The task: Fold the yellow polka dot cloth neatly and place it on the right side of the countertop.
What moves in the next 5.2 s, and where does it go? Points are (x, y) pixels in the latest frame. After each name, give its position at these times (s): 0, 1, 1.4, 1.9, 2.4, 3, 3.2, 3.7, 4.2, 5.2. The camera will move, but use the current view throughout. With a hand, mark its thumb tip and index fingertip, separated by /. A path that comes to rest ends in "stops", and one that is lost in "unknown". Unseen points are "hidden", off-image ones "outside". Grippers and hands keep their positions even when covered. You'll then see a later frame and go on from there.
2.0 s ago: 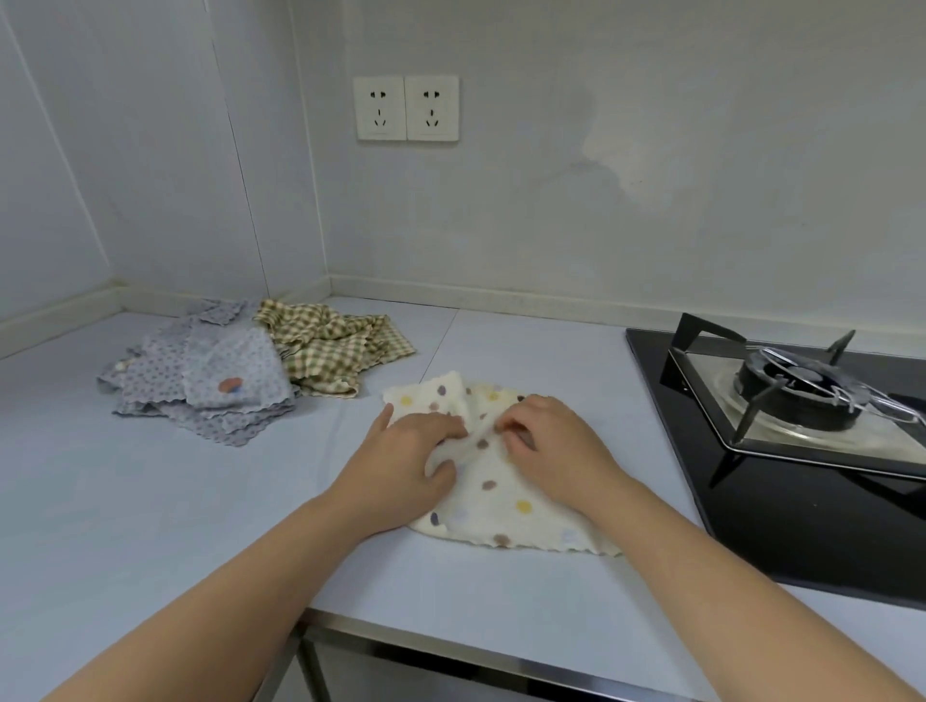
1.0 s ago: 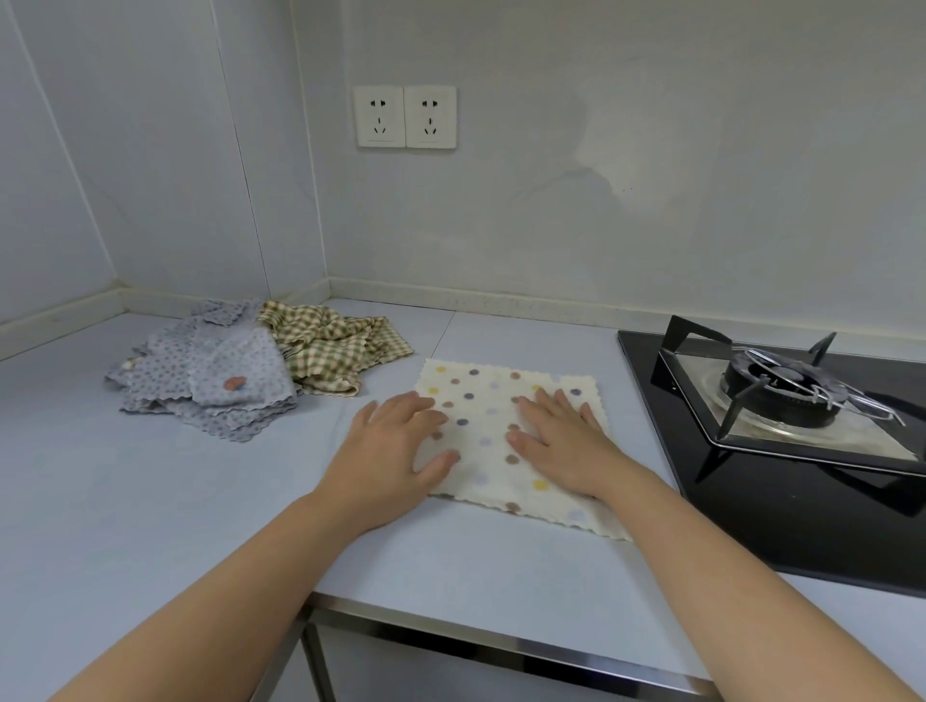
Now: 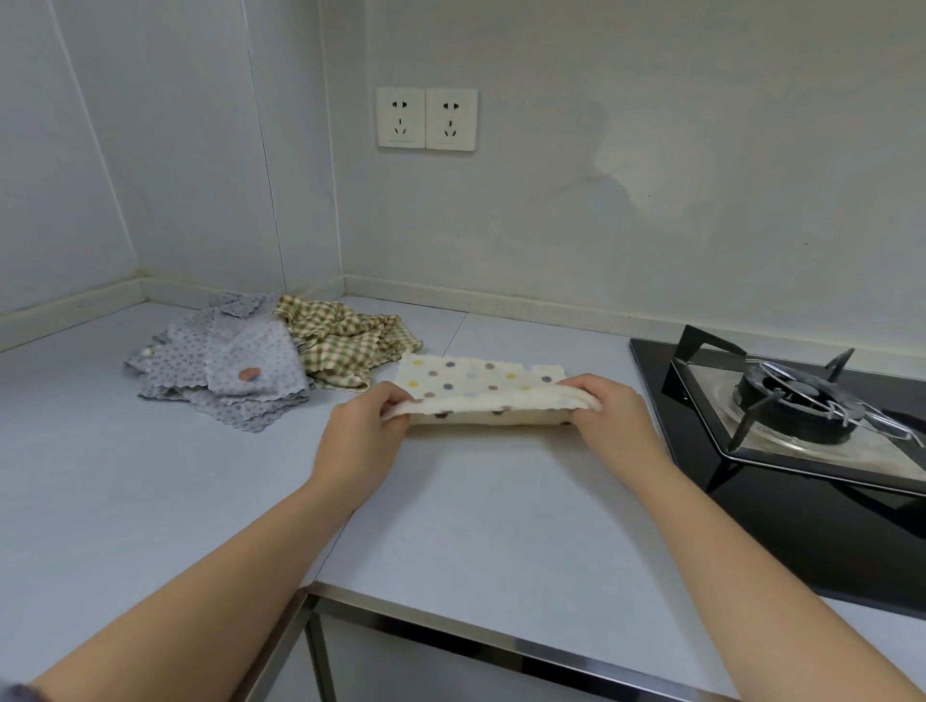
yellow polka dot cloth: (489, 397) (487, 443) (485, 444) (480, 457) (487, 433) (484, 447) (482, 444) (474, 413) (467, 422) (470, 447)
left hand: (402, 409)/(412, 401) (382, 395)/(375, 422) (397, 399)/(389, 372) (442, 422)/(450, 433) (463, 444)/(455, 449) (436, 442)/(459, 419) (434, 438)/(459, 413) (455, 443)/(454, 420) (378, 418)/(410, 392) (426, 419)/(416, 384)
right hand: (575, 411)/(549, 393) (579, 418)/(588, 431) (572, 412)/(576, 382) (536, 414)/(518, 409) (544, 454)/(491, 401) (502, 481)/(454, 441) (537, 435)/(524, 407) (529, 457)/(489, 410) (509, 435)/(493, 434) (523, 424)/(530, 410)

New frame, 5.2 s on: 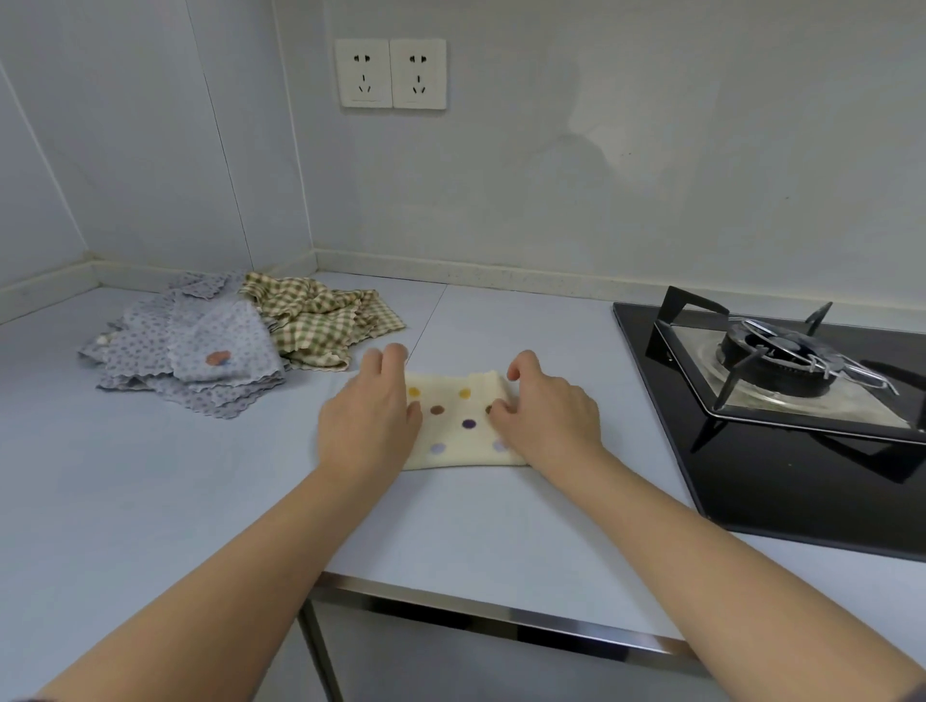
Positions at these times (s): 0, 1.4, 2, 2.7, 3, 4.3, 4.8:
yellow polka dot cloth: (457, 421) (462, 392) (475, 385) (463, 417) (472, 413) (475, 413) (454, 425)
left hand: (410, 395)/(398, 360) (430, 413)/(436, 399) (422, 361)/(428, 372) (390, 349)/(402, 383) (430, 360)/(428, 374) (420, 365)/(435, 383) (400, 358)/(407, 383)
right hand: (510, 395)/(516, 380) (504, 409)/(506, 398) (498, 369)/(521, 369) (512, 347)/(504, 365) (519, 345)/(513, 369) (520, 347)/(513, 377) (490, 374)/(481, 391)

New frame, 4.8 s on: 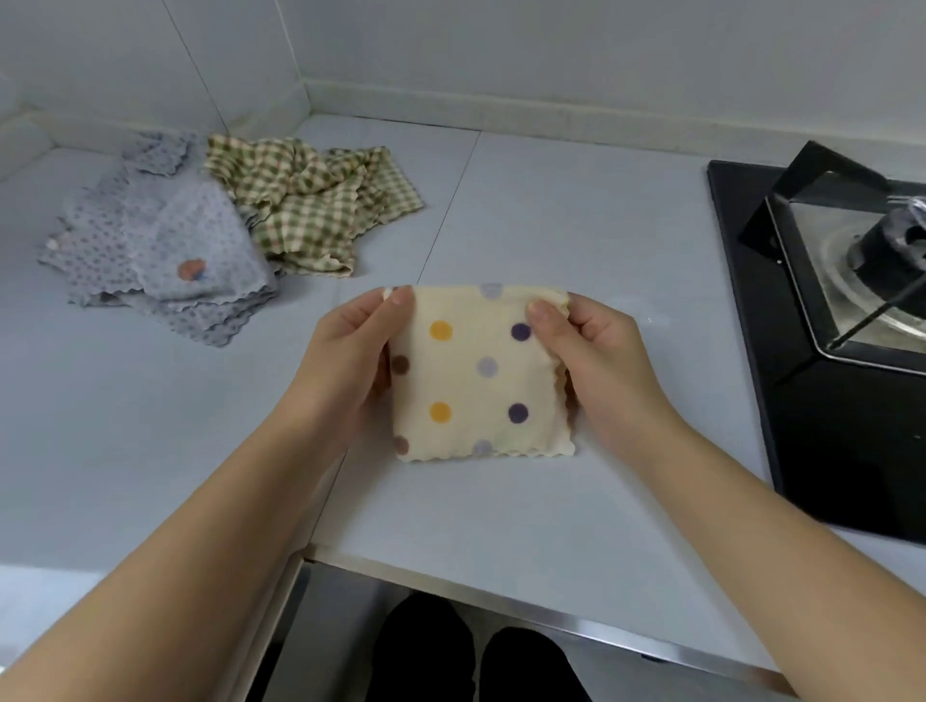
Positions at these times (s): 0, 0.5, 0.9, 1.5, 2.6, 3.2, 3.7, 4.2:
yellow polka dot cloth: (480, 372) (550, 348) outside hidden outside outside outside outside
left hand: (409, 286)/(422, 311) (479, 235)/(490, 280) (911, 184)/outside unknown
right hand: (530, 307)/(516, 327) (630, 275)/(625, 293) outside unknown

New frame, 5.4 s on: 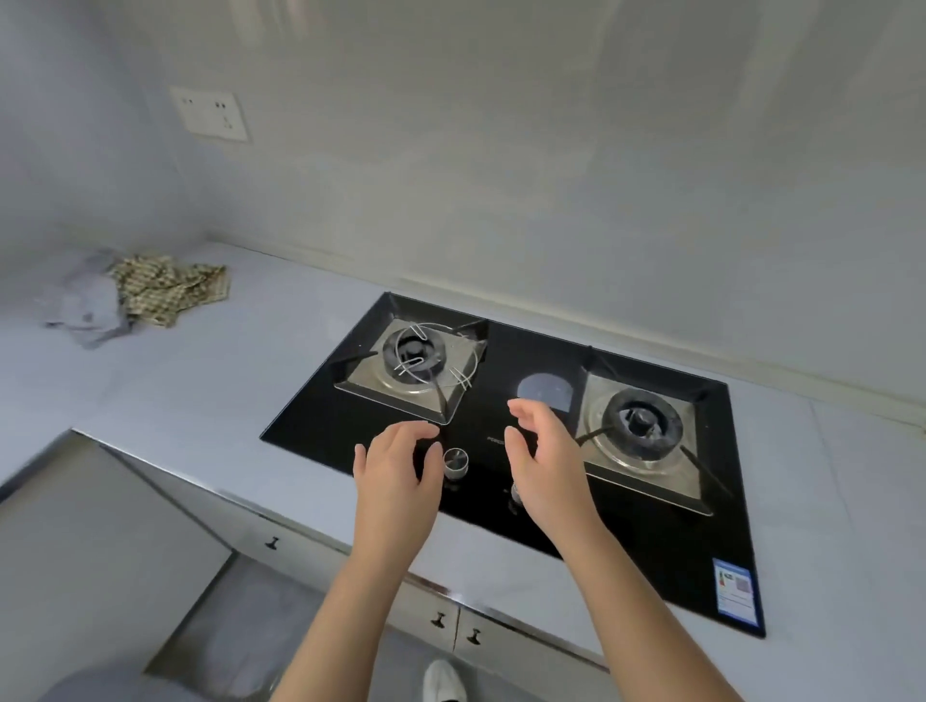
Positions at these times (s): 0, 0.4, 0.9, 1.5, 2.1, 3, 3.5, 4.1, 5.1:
yellow polka dot cloth: hidden hidden hidden (136, 247) (154, 263) (174, 323) (195, 335) (191, 345) (168, 353)
left hand: (431, 443)/(439, 427) (313, 364)/(322, 358) (198, 325)/(204, 320) (120, 277)/(116, 264) (124, 290)/(121, 297) (109, 317)/(106, 305) (188, 340)/(190, 324) (182, 345)/(185, 347) (124, 352)/(163, 336)
right hand: (508, 426)/(504, 399) (369, 346)/(366, 332) (250, 298)/(248, 291) (141, 283)/(146, 264) (167, 262)/(168, 266) (214, 317)/(205, 319) (223, 360)/(213, 357) (219, 351)/(216, 357) (224, 330)/(216, 340)

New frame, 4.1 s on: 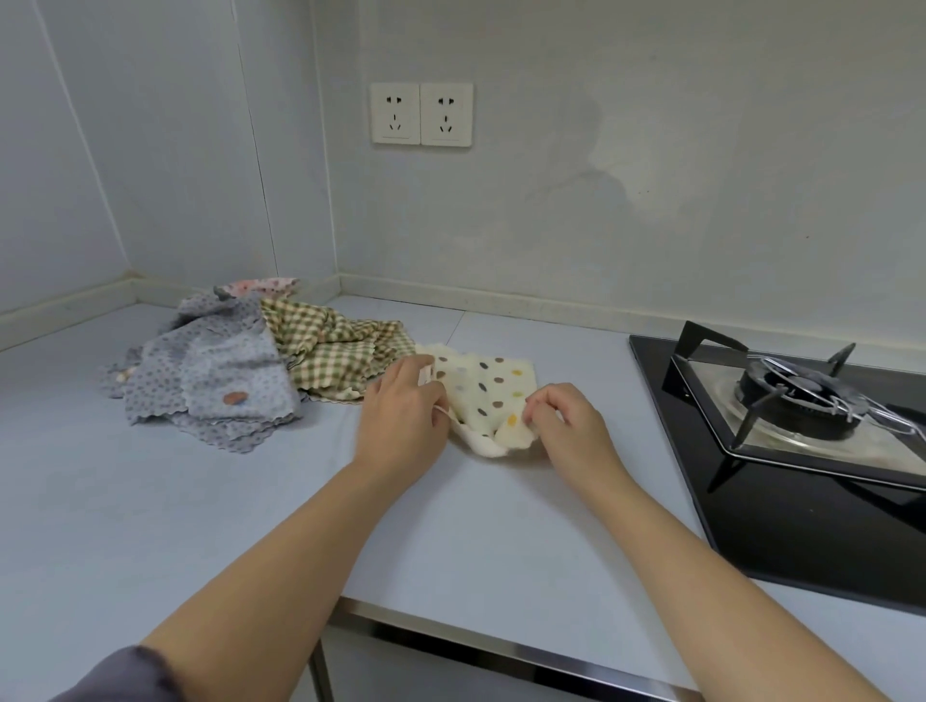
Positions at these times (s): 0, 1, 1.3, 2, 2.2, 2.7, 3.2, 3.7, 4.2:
yellow polka dot cloth: (483, 401) (495, 407) (504, 432) (495, 438) (500, 418) (492, 402) stops
left hand: (429, 412)/(435, 414) (424, 406)/(435, 388) (396, 350)/(405, 365) (463, 420)/(447, 412) (486, 461)/(481, 433) (472, 413)/(456, 418) (422, 409)/(440, 395) (426, 416)/(435, 386) (404, 400)/(423, 402)
right hand: (534, 408)/(528, 419) (577, 362)/(567, 379) (591, 365)/(583, 361) (554, 411)/(543, 413) (546, 413)/(539, 404) (536, 434)/(508, 391) (547, 409)/(526, 385) (577, 402)/(552, 389) (603, 393)/(586, 393)

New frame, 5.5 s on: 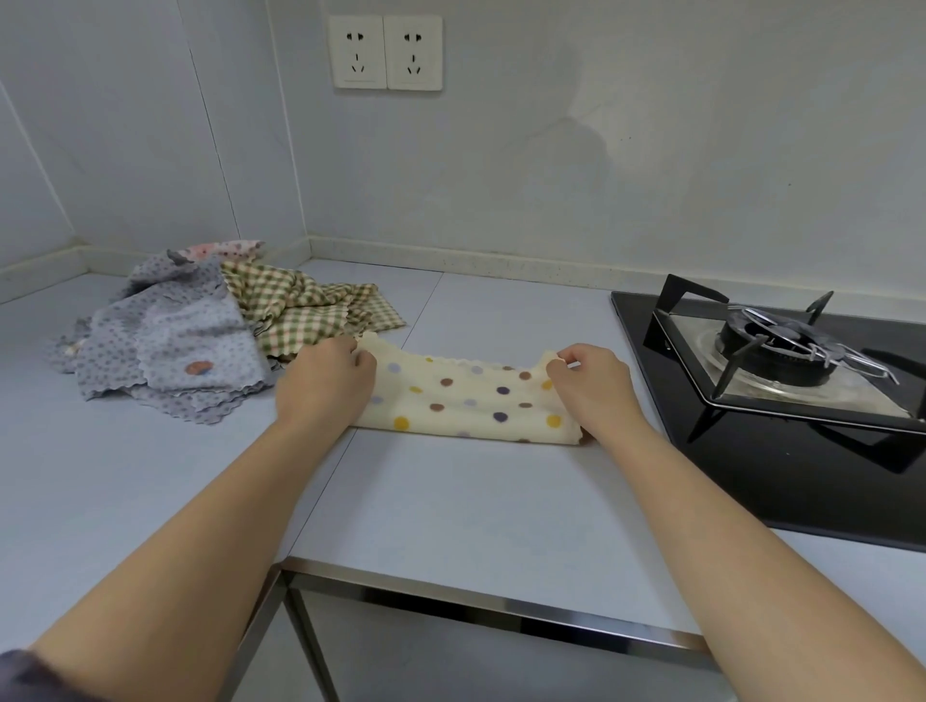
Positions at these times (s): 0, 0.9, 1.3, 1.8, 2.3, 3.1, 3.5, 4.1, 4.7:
yellow polka dot cloth: (460, 397) (440, 395) (441, 401) (441, 401) (431, 410) (437, 400) (441, 401) (453, 412) (468, 452)
left hand: (349, 351)/(343, 375) (392, 337)/(385, 369) (412, 363)/(422, 378) (443, 404)/(449, 366) (431, 394)/(448, 368) (436, 419)/(427, 406) (392, 355)/(412, 369) (375, 386)/(420, 384) (422, 447)/(384, 436)
right hand: (559, 359)/(549, 366) (529, 362)/(514, 347) (507, 378)/(481, 376) (456, 444)/(455, 385) (462, 403)/(456, 426) (526, 403)/(490, 384) (490, 408)/(448, 397) (531, 405)/(470, 393) (537, 376)/(510, 344)

